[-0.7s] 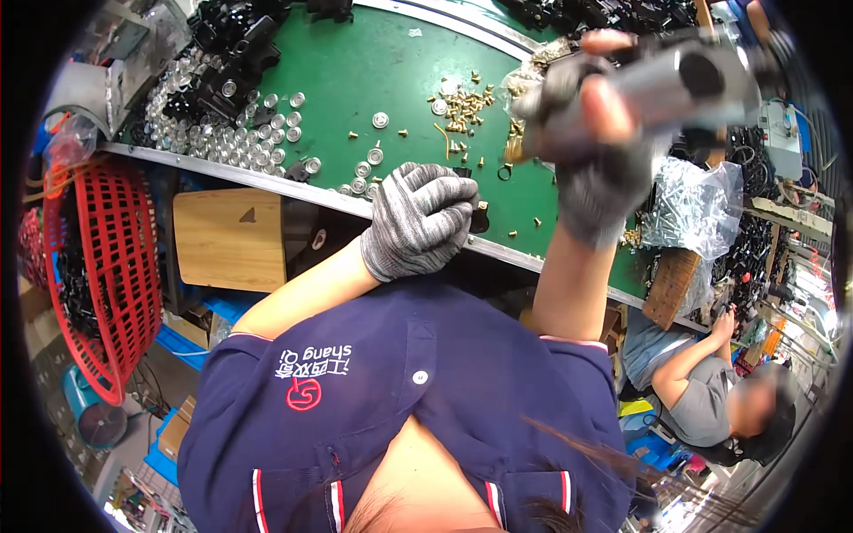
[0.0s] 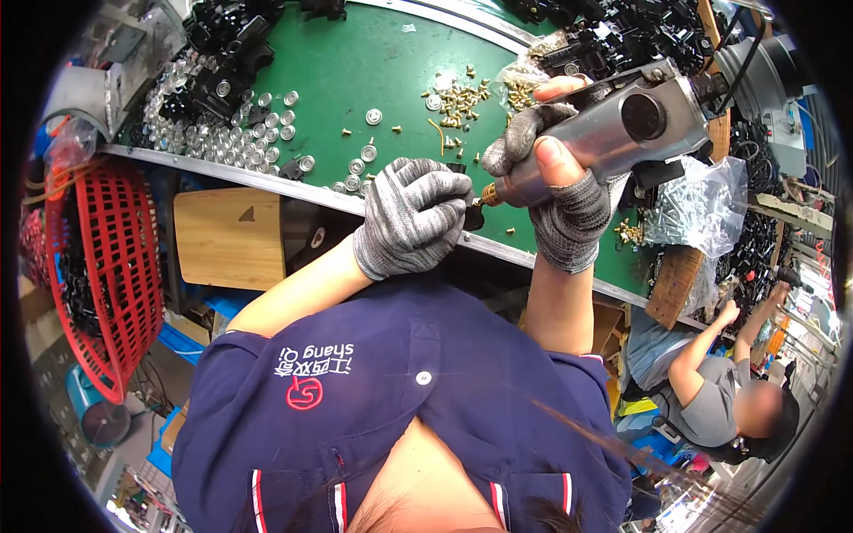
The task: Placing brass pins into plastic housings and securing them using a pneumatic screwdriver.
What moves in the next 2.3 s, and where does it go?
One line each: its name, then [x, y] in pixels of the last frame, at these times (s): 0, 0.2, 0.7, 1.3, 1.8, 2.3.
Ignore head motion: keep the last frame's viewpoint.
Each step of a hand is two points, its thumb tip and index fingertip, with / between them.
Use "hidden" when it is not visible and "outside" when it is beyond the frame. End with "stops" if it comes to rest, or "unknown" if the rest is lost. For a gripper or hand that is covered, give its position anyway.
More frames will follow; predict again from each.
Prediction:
silver pneumatic screwdriver: [618, 129] [614, 128] [617, 123] [614, 155] [584, 35] [584, 35]
black plastic housing: [469, 208] [469, 208] [469, 208] [469, 208] [458, 195] outside
left hand: [453, 213]/[459, 209] [452, 211]/[460, 208] [456, 215]/[462, 209] [454, 213]/[462, 208] [442, 201]/[444, 189] [345, 45]/[352, 2]
right hand: [520, 145]/[539, 84] [517, 149]/[530, 85] [534, 153]/[525, 85] [505, 171]/[523, 108] [459, 207]/[487, 145] [656, 28]/[674, 14]

